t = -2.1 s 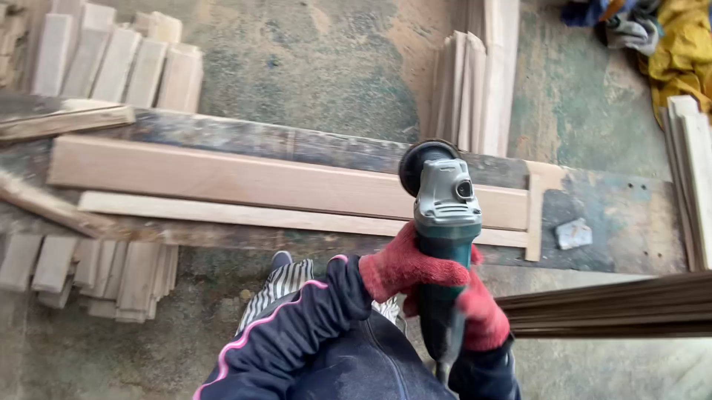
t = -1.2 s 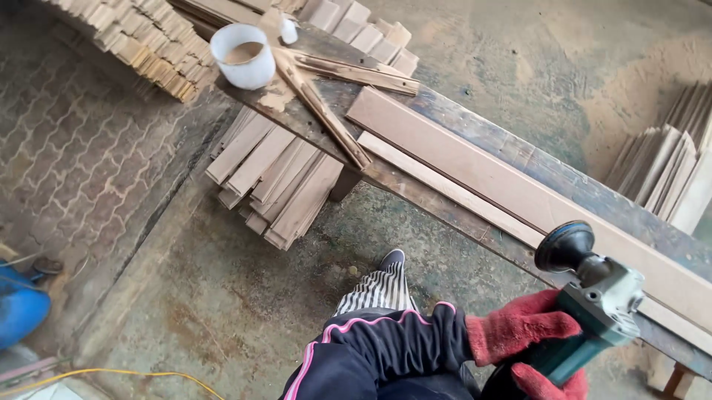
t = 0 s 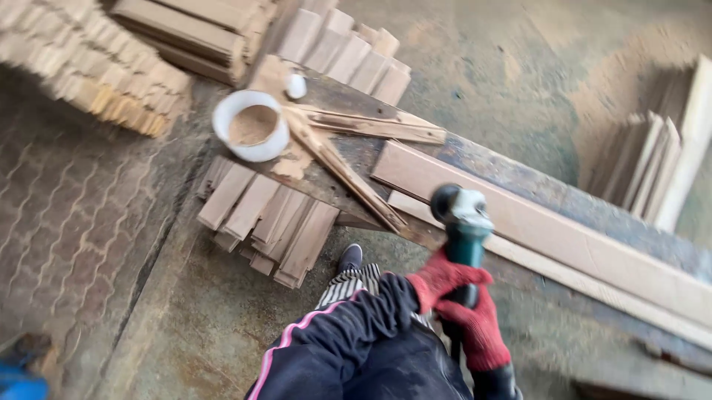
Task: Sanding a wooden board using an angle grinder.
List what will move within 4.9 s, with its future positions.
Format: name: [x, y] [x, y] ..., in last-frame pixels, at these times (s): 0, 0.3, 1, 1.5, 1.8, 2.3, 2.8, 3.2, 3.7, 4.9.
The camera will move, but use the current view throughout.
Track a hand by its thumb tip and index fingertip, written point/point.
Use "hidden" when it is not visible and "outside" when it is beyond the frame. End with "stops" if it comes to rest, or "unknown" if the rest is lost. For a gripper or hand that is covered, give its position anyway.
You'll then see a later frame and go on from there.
teal angle grinder: [465, 247] [428, 224] [481, 235] [547, 260] [515, 240] [411, 206] [416, 208] [379, 202] [469, 221] [377, 200]
left hand: [482, 277]/[475, 254] [452, 246]/[433, 231] [505, 260]/[485, 245] [567, 286]/[547, 270] [535, 266]/[519, 252] [429, 225]/[416, 215] [437, 228]/[422, 219] [402, 216]/[382, 216] [484, 246]/[470, 231] [418, 221]/[388, 214]
right hand: [445, 309]/[453, 291] [412, 280]/[429, 265] [462, 286]/[478, 277] [522, 307]/[527, 296] [498, 290]/[502, 278] [395, 256]/[411, 245] [400, 260]/[417, 249] [373, 251]/[388, 224] [452, 267]/[465, 257] [374, 254]/[390, 221]

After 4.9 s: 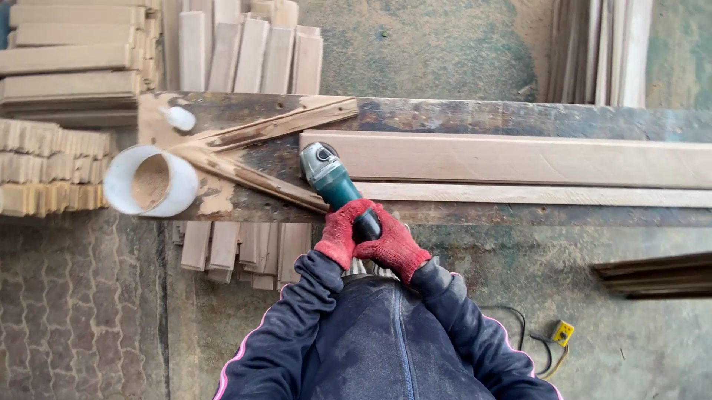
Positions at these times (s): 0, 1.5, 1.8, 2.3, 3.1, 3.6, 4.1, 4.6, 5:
teal angle grinder: [339, 191] [345, 175] [336, 180] [335, 194] [339, 190] [346, 197] [408, 190] [401, 197] [459, 194]
left hand: [389, 202]/[362, 197] [371, 184]/[361, 180] [364, 186]/[353, 184] [364, 201]/[354, 197] [369, 197]/[359, 193] [380, 206]/[367, 203] [432, 208]/[422, 197] [429, 217]/[414, 202] [479, 216]/[463, 200]
right hand: [346, 255]/[359, 210] [341, 235]/[357, 215] [335, 235]/[349, 212] [333, 254]/[348, 226] [339, 250]/[354, 227] [336, 259]/[351, 232] [394, 248]/[413, 233] [389, 253]/[407, 235] [436, 251]/[456, 240]

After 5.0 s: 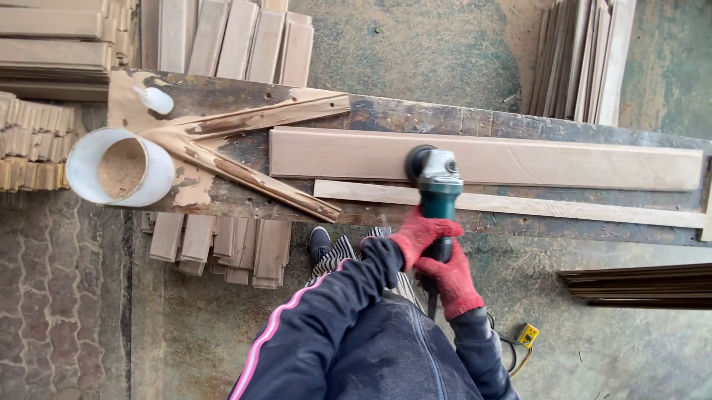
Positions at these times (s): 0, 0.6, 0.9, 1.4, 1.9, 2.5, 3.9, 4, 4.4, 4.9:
teal angle grinder: [438, 204] [377, 188] [356, 187] [357, 179] [353, 185] [369, 194] [348, 174] [357, 175] [349, 196] [390, 192]
left hand: [457, 229]/[442, 210] [403, 207]/[389, 195] [384, 202]/[371, 194] [383, 195]/[371, 187] [380, 199]/[367, 192] [392, 210]/[379, 201] [375, 192]/[365, 184] [381, 193]/[372, 186] [375, 208]/[360, 200] [411, 211]/[399, 198]
right hand: [413, 261]/[432, 250] [363, 248]/[382, 230] [349, 245]/[362, 225] [348, 242]/[365, 224] [347, 245]/[362, 222] [364, 256]/[378, 241] [340, 241]/[357, 224] [346, 240]/[363, 224] [338, 263]/[354, 238] [375, 252]/[390, 238]

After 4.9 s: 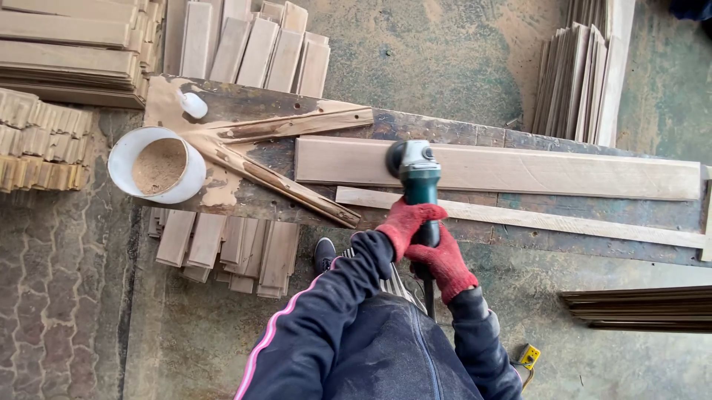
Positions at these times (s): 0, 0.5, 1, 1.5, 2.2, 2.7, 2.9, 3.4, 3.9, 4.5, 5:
teal angle grinder: [421, 192] [383, 192] hidden hidden [465, 211] [427, 194] [448, 196] [520, 216] [476, 198] [478, 200] [446, 207]
left hand: [441, 212]/[426, 199] [392, 212]/[393, 210] unknown
right hand: [403, 250]/[417, 238] [377, 261]/[388, 218] [492, 170]/[519, 145] [507, 174]/[527, 156] [433, 264]/[448, 251] [412, 248]/[426, 235] [432, 250]/[443, 238] [490, 258]/[501, 251] [453, 250]/[464, 239] [452, 248]/[463, 239] [432, 261]/[441, 246]

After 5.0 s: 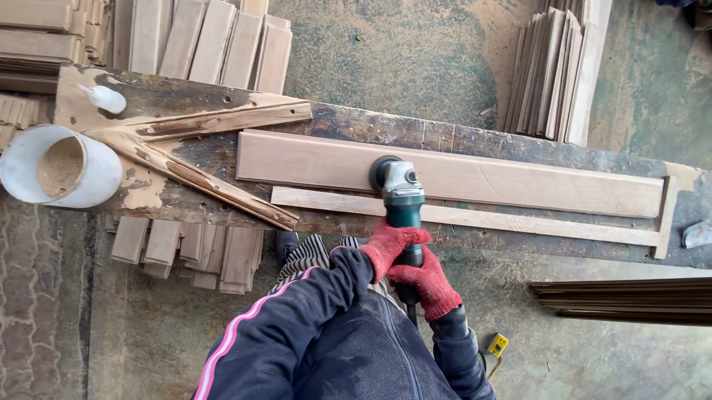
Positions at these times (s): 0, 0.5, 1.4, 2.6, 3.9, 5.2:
teal angle grinder: [404, 216] [374, 217] [394, 204] [412, 201] [330, 195] [320, 204]
left hand: [423, 234]/[409, 222] [397, 234]/[386, 222] [412, 222]/[401, 209] [430, 221]/[419, 209] [352, 206]/[342, 201] [340, 217]/[334, 210]
right hand: [389, 274]/[401, 256] [366, 276]/[378, 254] [375, 261]/[388, 247] [389, 258]/[401, 246] [325, 253]/[338, 236] [318, 264]/[332, 247]

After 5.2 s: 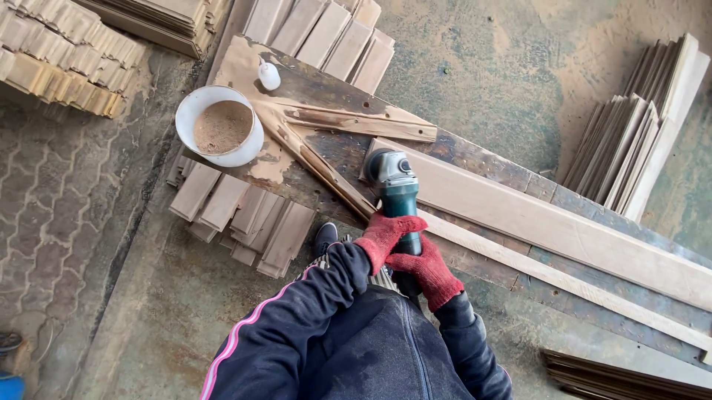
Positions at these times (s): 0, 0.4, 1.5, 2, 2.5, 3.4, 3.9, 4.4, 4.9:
teal angle grinder: [399, 204] [417, 208] [415, 203] [414, 183] [535, 241] [417, 184] [399, 178] [519, 242] [461, 221]
left hand: [419, 222]/[407, 213] [436, 227]/[420, 217] [435, 224]/[420, 211] [430, 198]/[414, 193] [539, 261]/[523, 244] [432, 202]/[421, 193] [417, 196]/[403, 190] [528, 267]/[514, 246] [476, 246]/[462, 230]
right hand: [387, 263]/[399, 249] [402, 264]/[413, 252] [396, 254]/[409, 242] [403, 233]/[415, 222] [497, 273]/[505, 268] [397, 234]/[408, 227] [386, 228]/[397, 217] [479, 276]/[489, 271] [428, 273]/[440, 260]

